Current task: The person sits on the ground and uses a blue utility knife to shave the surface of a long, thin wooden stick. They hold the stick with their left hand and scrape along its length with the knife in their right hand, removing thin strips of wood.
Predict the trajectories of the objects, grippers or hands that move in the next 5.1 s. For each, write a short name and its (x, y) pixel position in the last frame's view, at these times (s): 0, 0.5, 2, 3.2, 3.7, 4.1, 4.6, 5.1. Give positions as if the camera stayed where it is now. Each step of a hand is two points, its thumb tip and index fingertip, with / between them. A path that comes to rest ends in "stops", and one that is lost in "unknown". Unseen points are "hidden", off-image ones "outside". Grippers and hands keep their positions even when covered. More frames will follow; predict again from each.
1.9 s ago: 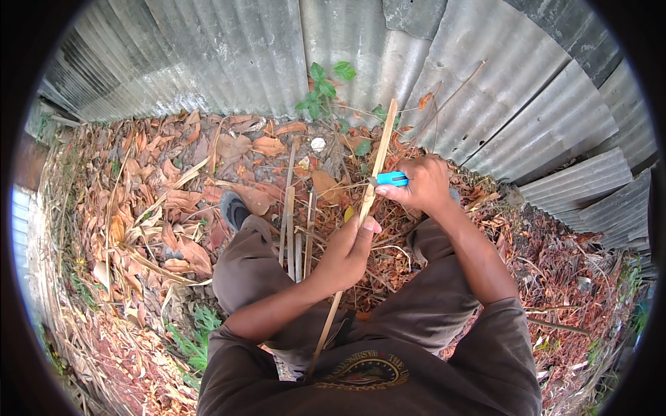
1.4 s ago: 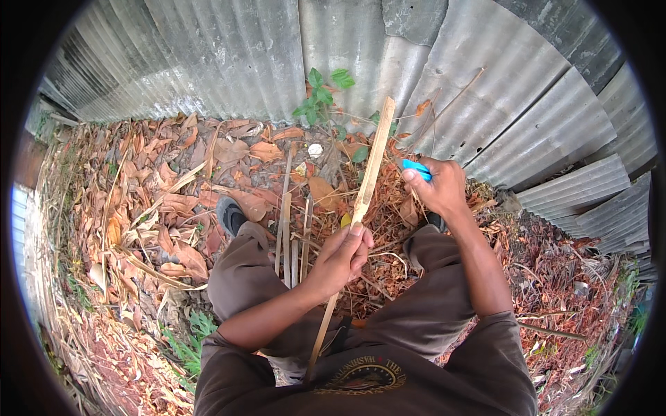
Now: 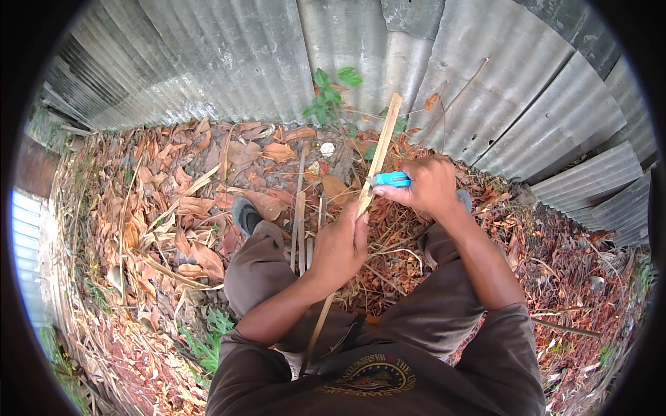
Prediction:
long flat bamboo stick: (358, 223) (368, 242) (361, 220) (376, 241) (365, 231) (365, 220) (366, 224) (366, 232)
blue utility knife: (394, 180) (424, 141) (401, 185) (441, 135) (462, 147) (404, 189) (404, 174) (409, 155)
left hand: (365, 220)/(362, 200) (374, 240)/(374, 219) (366, 212)/(376, 212) (385, 236)/(387, 231) (376, 223)/(381, 233) (369, 203)/(372, 227) (370, 209)/(372, 233) (371, 218)/(371, 243)
right hand: (377, 194)/(411, 183) (405, 149)/(432, 158) (382, 197)/(416, 189) (421, 133)/(447, 147) (455, 143)/(466, 160) (388, 199)/(419, 194) (387, 184)/(414, 180) (389, 165)/(418, 160)

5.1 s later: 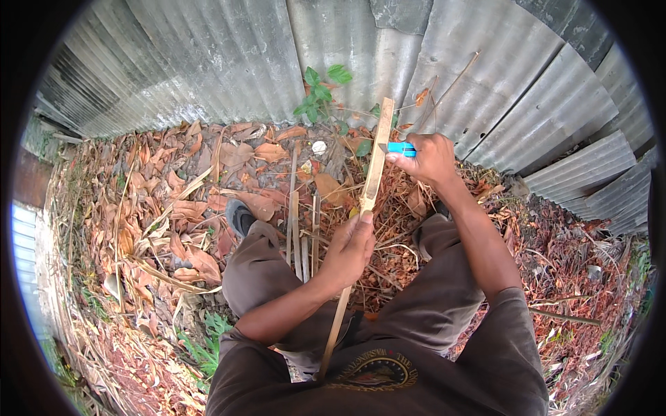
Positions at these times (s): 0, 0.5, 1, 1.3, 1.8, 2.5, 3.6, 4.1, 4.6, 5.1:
long flat bamboo stick: (361, 228) (353, 224) (360, 226) (355, 225) (398, 277) (360, 220) (339, 232) (341, 234) (354, 237) (348, 224)
blue utility knife: (402, 150) (427, 136) (400, 156) (388, 181) (455, 108) (402, 180) (371, 190) (372, 200) (400, 138) (432, 134)
left hand: (366, 214)/(367, 238) (357, 211)/(370, 230) (367, 221)/(372, 211) (364, 223)/(367, 213) (401, 266)/(409, 253) (357, 200)/(359, 234) (337, 208)/(345, 237) (338, 210)/(347, 237) (351, 211)/(357, 242) (346, 203)/(353, 234)
right hand: (382, 161)/(410, 155) (413, 135)/(427, 153) (381, 170)/(409, 166) (371, 195)/(399, 180) (445, 104)/(452, 122) (380, 200)/(412, 183) (356, 201)/(386, 189) (356, 214)/(386, 201) (378, 152)/(403, 153) (420, 131)/(435, 149)

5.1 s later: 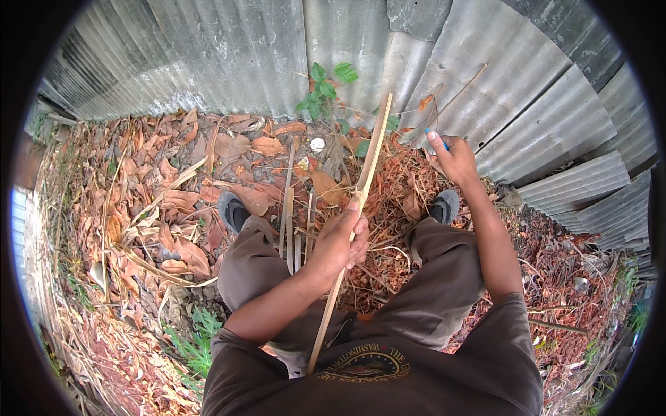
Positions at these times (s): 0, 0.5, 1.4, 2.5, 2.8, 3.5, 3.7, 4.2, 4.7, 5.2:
long flat bamboo stick: (353, 224) (352, 221) (349, 227) (353, 212) (364, 222) (405, 278) (379, 241) (366, 228) (361, 237) (356, 232)
blue utility knife: (437, 139) (383, 192) (383, 193) (393, 171) (411, 144) (463, 120) (468, 137) (417, 151) (415, 140) (448, 138)
left hand: (352, 202)/(358, 234) (346, 195)/(356, 224) (351, 205)/(355, 236) (360, 195)/(368, 215) (374, 206)/(374, 226) (406, 255)/(398, 280) (384, 230)/(384, 255) (371, 213)/(371, 237) (370, 230)/(370, 249) (365, 221)/(366, 244)
right hand: (426, 135)/(439, 154) (367, 205)/(395, 193) (365, 210)/(395, 195) (373, 181)/(400, 173) (390, 152)/(410, 160) (446, 109)/(451, 136) (458, 123)/(461, 147) (397, 159)/(418, 160) (401, 138)/(422, 149) (432, 129)/(445, 151)

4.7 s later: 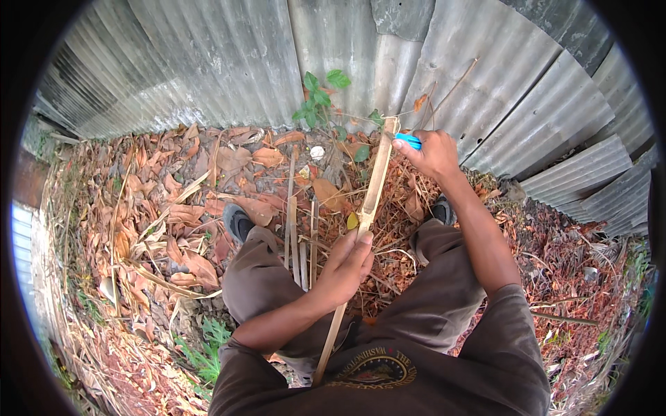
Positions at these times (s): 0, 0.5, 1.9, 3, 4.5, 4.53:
long flat bamboo stick: (359, 241) (353, 236) (359, 237) (359, 231) (363, 226) (362, 223)
blue utility knife: (409, 141) (442, 136) (407, 145) (389, 185) (424, 160) (415, 168)
left hand: (368, 234)/(369, 252) (361, 225)/(364, 247) (372, 231)/(373, 249) (368, 233)/(374, 222) (369, 223)/(381, 220) (367, 221)/(380, 217)
right hand: (393, 141)/(417, 150) (425, 129)/(441, 150) (396, 141)/(420, 152) (374, 197)/(404, 188) (408, 164)/(431, 171) (399, 174)/(424, 176)

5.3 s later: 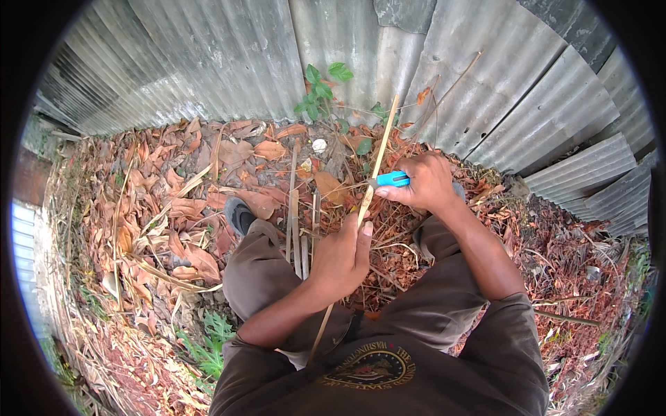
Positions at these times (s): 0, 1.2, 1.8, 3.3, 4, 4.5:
long flat bamboo stick: (359, 225) (371, 211) (373, 206) (394, 222) (382, 201) (382, 197)
blue utility knife: (393, 180) (417, 134) (421, 146) (466, 127) (428, 169) (414, 168)
left hand: (368, 230)/(362, 218) (362, 192)/(392, 208) (366, 207)/(376, 224) (379, 247)/(378, 266) (374, 220)/(374, 242) (375, 234)/(369, 243)
right hand: (376, 194)/(408, 179) (393, 136)/(398, 152) (406, 152)/(425, 156) (454, 119)/(464, 144) (410, 178)/(434, 174) (397, 178)/(431, 170)

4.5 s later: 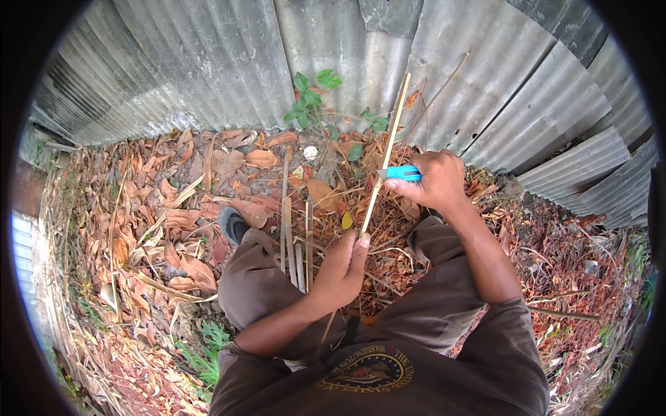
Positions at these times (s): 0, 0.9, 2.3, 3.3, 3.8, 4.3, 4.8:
long flat bamboo stick: (371, 205) (364, 222) (377, 235) (368, 222) (362, 229) (382, 237) (367, 217)
blue utility knife: (403, 174) (402, 174) (432, 132) (398, 182) (395, 180) (426, 129) (416, 173)
left hand: (366, 242)/(361, 251) (360, 248)/(356, 258) (378, 261)/(373, 275) (363, 240)/(359, 272) (356, 241)/(358, 274) (370, 250)/(370, 284) (360, 234)/(381, 232)
right hand: (386, 185)/(421, 176) (391, 173)/(421, 175) (422, 127)/(443, 143) (382, 191)/(412, 182) (378, 192)/(405, 182) (412, 129)/(428, 140) (404, 181)/(424, 176)

